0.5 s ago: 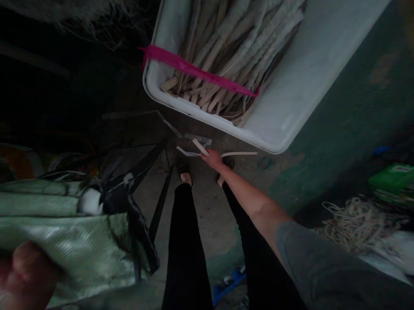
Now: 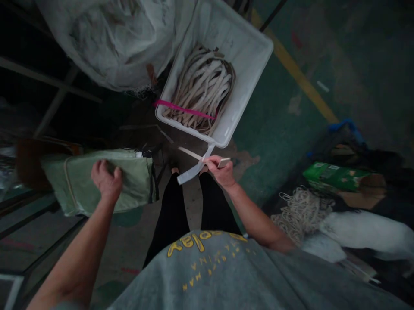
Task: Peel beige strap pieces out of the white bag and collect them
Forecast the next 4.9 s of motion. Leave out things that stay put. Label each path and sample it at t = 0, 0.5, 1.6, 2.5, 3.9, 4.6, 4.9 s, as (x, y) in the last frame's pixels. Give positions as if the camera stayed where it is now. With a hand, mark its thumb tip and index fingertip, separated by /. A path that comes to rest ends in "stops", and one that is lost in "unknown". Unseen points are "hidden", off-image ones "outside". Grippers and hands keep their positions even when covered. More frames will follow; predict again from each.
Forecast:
beige strap: (202, 158) (240, 164) (225, 156) (207, 166) (213, 192) stops
translucent white strap sleeve: (196, 168) (208, 176) (202, 163) (195, 165) (185, 166) (192, 171) (191, 169)
right hand: (207, 161)/(203, 163) (220, 167)/(215, 170) (229, 162)/(222, 167) (207, 178)/(207, 179) (212, 194)/(216, 202) (212, 190)/(214, 197) (212, 190)/(214, 198)

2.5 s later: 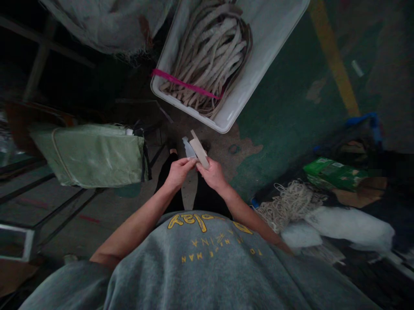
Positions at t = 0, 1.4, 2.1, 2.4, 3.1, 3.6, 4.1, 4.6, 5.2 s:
beige strap: (200, 152) (202, 179) (205, 177) (204, 176) (205, 177) (201, 167) (203, 172) (203, 178) (198, 170)
translucent white strap sleeve: (188, 149) (180, 148) (186, 154) (185, 152) (191, 153) (190, 146) (192, 153) (186, 154) (187, 154)
left hand: (197, 160)/(196, 161) (185, 152)/(186, 157) (187, 154)/(190, 155) (187, 154)/(189, 157) (196, 162)/(198, 164) (199, 164)/(200, 167) (199, 165)/(200, 168) (196, 166)/(197, 168) (198, 168)/(199, 171)
right hand: (197, 164)/(198, 165) (201, 180)/(203, 189) (202, 176)/(204, 183) (202, 176)/(203, 184) (200, 175)/(200, 182) (204, 174)/(204, 181) (203, 175)/(203, 180) (205, 181)/(204, 188) (202, 176)/(201, 183)

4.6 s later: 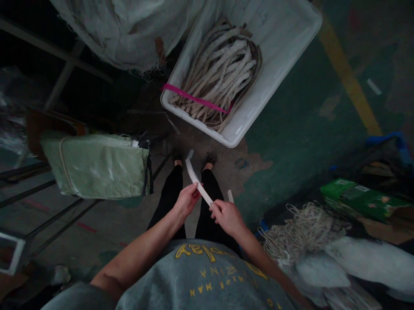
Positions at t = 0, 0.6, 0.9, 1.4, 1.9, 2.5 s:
beige strap: (208, 197) (203, 188) (208, 204) (204, 195) (204, 192) (221, 200)
translucent white strap sleeve: (191, 170) (192, 170) (191, 169) (193, 171) (201, 171) (214, 183)
left hand: (201, 184)/(201, 186) (203, 187)/(204, 189) (199, 185)/(199, 187) (201, 187)/(201, 188) (203, 189)/(204, 190) (205, 165)/(212, 171)
right hand: (210, 202)/(209, 209) (207, 196)/(205, 204) (214, 207)/(213, 216) (208, 203)/(205, 210) (203, 201)/(199, 190) (233, 210)/(224, 215)

